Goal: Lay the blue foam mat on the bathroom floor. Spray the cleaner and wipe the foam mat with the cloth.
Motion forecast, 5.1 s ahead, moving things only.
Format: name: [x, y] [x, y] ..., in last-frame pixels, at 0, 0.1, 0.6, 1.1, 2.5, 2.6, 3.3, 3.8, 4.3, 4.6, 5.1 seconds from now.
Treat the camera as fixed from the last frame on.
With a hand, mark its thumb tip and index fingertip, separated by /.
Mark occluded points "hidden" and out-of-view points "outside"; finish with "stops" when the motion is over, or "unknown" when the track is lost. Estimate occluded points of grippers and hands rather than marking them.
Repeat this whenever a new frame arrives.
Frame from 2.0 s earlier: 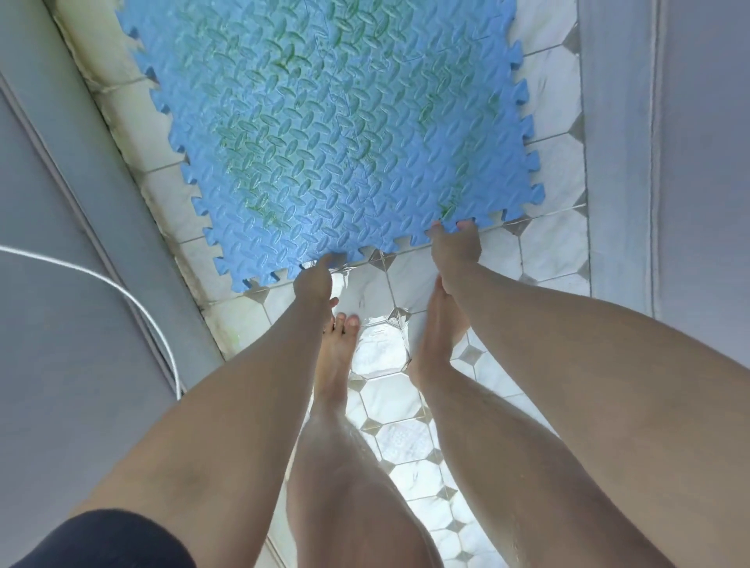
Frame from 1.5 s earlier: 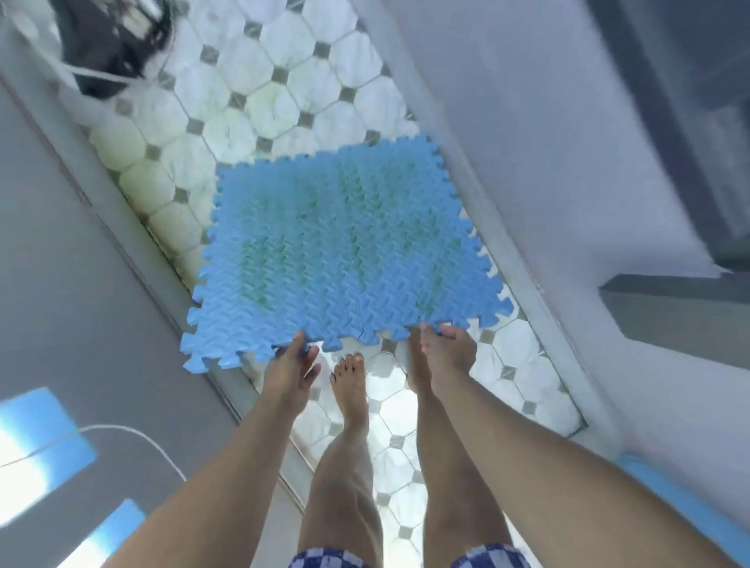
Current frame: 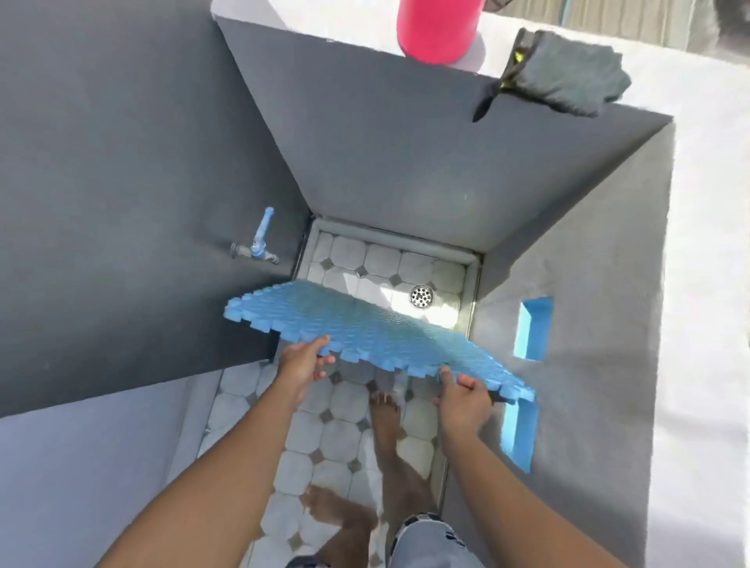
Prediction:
blue foam mat: [369, 331] [370, 317] [384, 288] [382, 294] [373, 324] stops
pink spray bottle: [439, 26] [439, 26] hidden hidden outside [435, 2] [302, 360] [315, 359] [321, 353] [320, 354] [316, 361]
gray and yellow cloth: [562, 73] [562, 73] hidden hidden [553, 82] [534, 91] [401, 337] [410, 338] [438, 321] stops
left hand: [329, 340]/[325, 342] [332, 323]/[325, 325] [347, 313]/[328, 317] [346, 333]/[337, 338] outside outside [337, 319]/[328, 329] [347, 339]/[332, 350] [366, 352]/[351, 354] [368, 346]/[345, 348] [367, 358]/[349, 360]
right hand: [442, 366]/[449, 383] [439, 350]/[447, 365] [439, 328]/[450, 334] [436, 353]/[445, 349] [555, 93]/[541, 54] [563, 88]/[539, 56] [406, 340]/[403, 329] [411, 341]/[407, 337] [438, 328]/[433, 323] [443, 328]/[443, 321] [443, 327]/[440, 320]

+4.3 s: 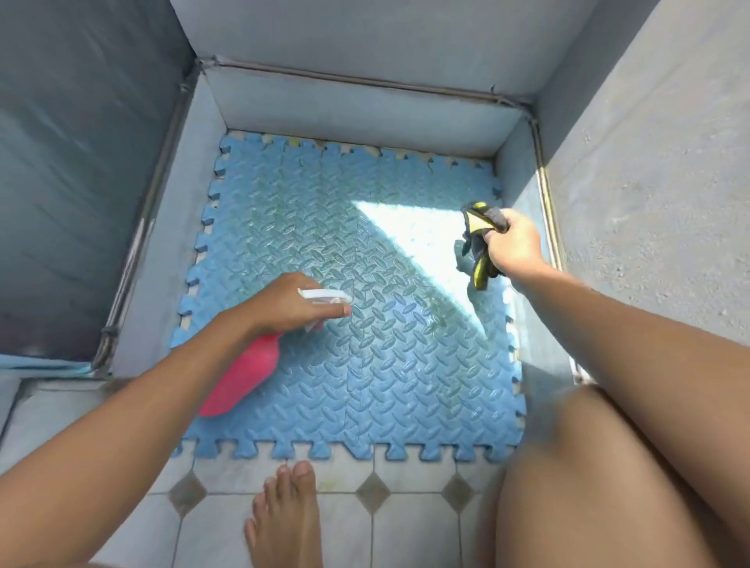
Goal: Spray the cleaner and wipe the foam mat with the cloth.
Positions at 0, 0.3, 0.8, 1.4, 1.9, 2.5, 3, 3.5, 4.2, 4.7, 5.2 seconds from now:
pink spray bottle: [258, 357] [263, 362] [259, 377] [249, 382] [271, 384] [284, 377] [276, 372] [274, 371] [261, 365] [279, 377] [272, 376]
gray and yellow cloth: [479, 241] [490, 255] [482, 258] [474, 263] [482, 262] [489, 263] [484, 278] [481, 279] [376, 338] [467, 286] [446, 310]
left hand: [353, 308]/[319, 323] [354, 296]/[303, 312] [358, 324]/[315, 340] [359, 343]/[308, 348] [370, 348]/[323, 342] [374, 321]/[332, 328] [362, 303]/[327, 321] [360, 303]/[332, 322] [336, 285]/[317, 304] [384, 347]/[341, 344] [369, 321]/[329, 337]
right hand: [491, 238]/[479, 231] [496, 246]/[490, 236] [493, 246]/[485, 236] [476, 252]/[478, 248] [493, 252]/[487, 247] [500, 251]/[494, 247] [477, 272]/[484, 255] [470, 272]/[485, 259] [392, 317]/[391, 310] [483, 279]/[482, 274] [449, 315]/[450, 300]

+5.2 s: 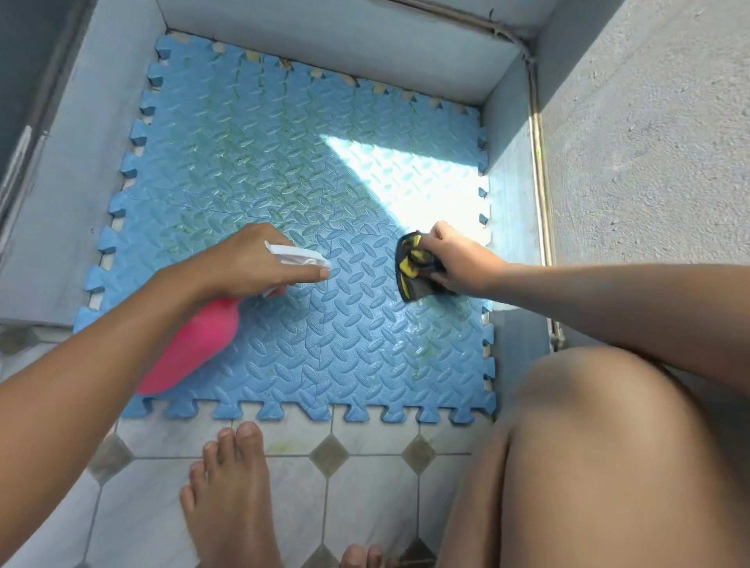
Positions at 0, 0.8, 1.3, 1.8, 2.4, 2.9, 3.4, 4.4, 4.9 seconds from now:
pink spray bottle: [211, 326] [222, 329] [216, 326] [198, 331] [91, 396] [46, 452] [61, 444] [6, 462] [6, 459]
gray and yellow cloth: [420, 267] [450, 341] [387, 257] [362, 285] [382, 239] [307, 271] [295, 289] [177, 255] [170, 216]
left hand: [332, 267]/[284, 284] [342, 281]/[305, 296] [336, 272]/[299, 287] [314, 265]/[274, 282] [199, 279]/[146, 313] [129, 317]/[92, 354] [171, 332]/[126, 360] [74, 315]/[77, 349] [73, 308]/[75, 344]
right hand: [423, 272]/[424, 256] [458, 337]/[442, 329] [397, 252]/[394, 232] [370, 280]/[357, 260] [367, 214]/[376, 208] [315, 230]/[301, 225] [283, 360]/[262, 311] [173, 274]/[158, 238] [172, 227]/[165, 195]

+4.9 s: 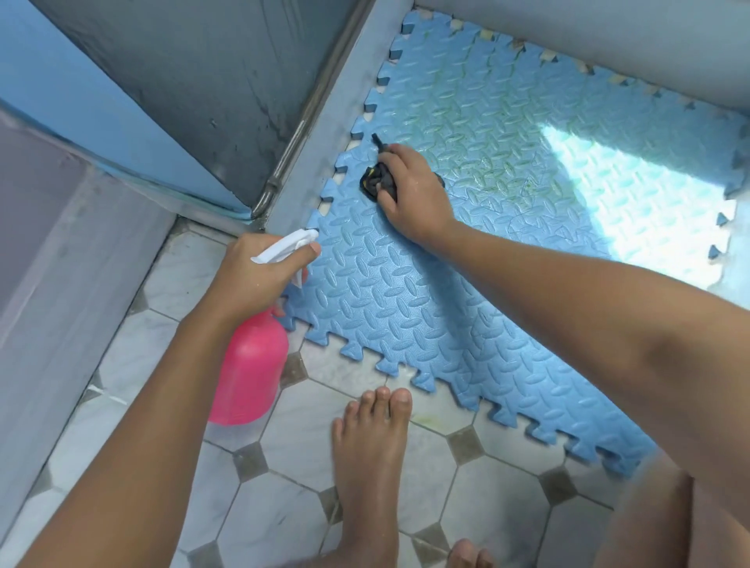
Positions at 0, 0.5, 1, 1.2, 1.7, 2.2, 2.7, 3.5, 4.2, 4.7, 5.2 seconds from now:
pink spray bottle: [254, 345] [308, 284] [415, 211] [434, 193] [476, 160] [485, 155] [472, 175] [450, 182] [423, 200] [386, 208] [386, 200]
gray and yellow cloth: [384, 180] [441, 238] [654, 211] [683, 214] [679, 212] [650, 93] [708, 120] [620, 124] [582, 76] [561, 130] [573, 69]
left hand: [318, 242]/[308, 272] [399, 196]/[374, 216] [534, 158]/[482, 175] [553, 145]/[495, 145] [590, 87]/[536, 103] [588, 84]/[536, 104] [586, 133]/[521, 145] [544, 111]/[498, 123] [511, 141]/[475, 157] [464, 134]/[424, 148] [459, 114]/[418, 138]
right hand: [385, 191]/[385, 160] [447, 254]/[443, 218] [648, 202]/[674, 190] [681, 202]/[707, 191] [672, 203]/[700, 190] [624, 98]/[641, 88] [708, 131]/[724, 111] [624, 142]/[636, 110] [584, 90]/[588, 70] [559, 145]/[558, 124] [570, 78]/[581, 59]

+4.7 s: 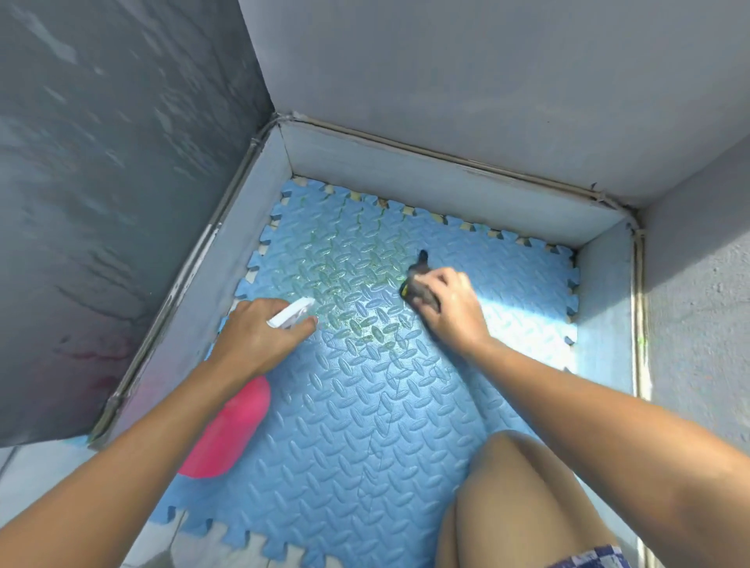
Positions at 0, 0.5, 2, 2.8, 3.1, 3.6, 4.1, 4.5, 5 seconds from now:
pink spray bottle: [234, 406] [234, 399] [204, 415] [224, 385] [221, 371] [230, 361] [236, 363] [246, 360] [232, 401]
gray and yellow cloth: [418, 285] [427, 227] stops
left hand: [315, 318]/[275, 338] [306, 305]/[270, 328] [256, 298]/[218, 336] [284, 276]/[248, 310] [267, 259]/[233, 299] [296, 264]/[261, 292] [292, 259]/[260, 296] [297, 255]/[266, 292] [311, 311]/[263, 331]
right hand: [418, 299]/[417, 279] [426, 235]/[433, 218] [431, 236]/[445, 219] stops

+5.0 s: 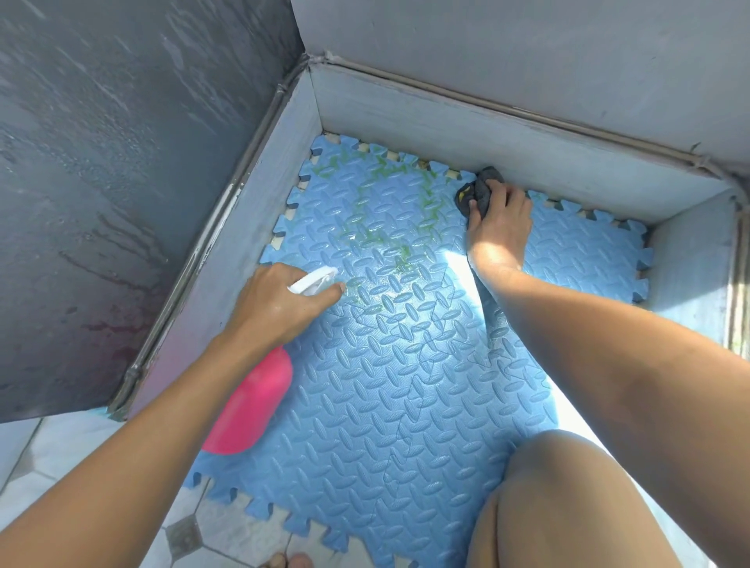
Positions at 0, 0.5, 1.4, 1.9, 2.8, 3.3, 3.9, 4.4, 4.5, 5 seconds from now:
pink spray bottle: [255, 379] [233, 413] [218, 358] [215, 361] stops
gray and yellow cloth: [477, 193] [478, 192] [332, 282] [330, 178] [486, 188] [324, 363] [412, 229] [505, 212] [397, 234] [365, 151]
left hand: [342, 285]/[289, 306] [326, 320]/[275, 334] [261, 243]/[220, 279] [254, 245]/[217, 280] [255, 247]/[221, 283] [256, 241]/[221, 280] [254, 247]/[226, 282] [255, 248]/[224, 281] [254, 248]/[233, 279] [253, 245]/[226, 280]
right hand: [477, 205]/[492, 186] [477, 204]/[492, 186] [340, 301]/[323, 284] [338, 197]/[328, 179] [494, 205]/[505, 179] [336, 377]/[319, 355] [419, 248]/[420, 220] [493, 227]/[508, 205] [396, 259]/[399, 231] [372, 161]/[378, 140]

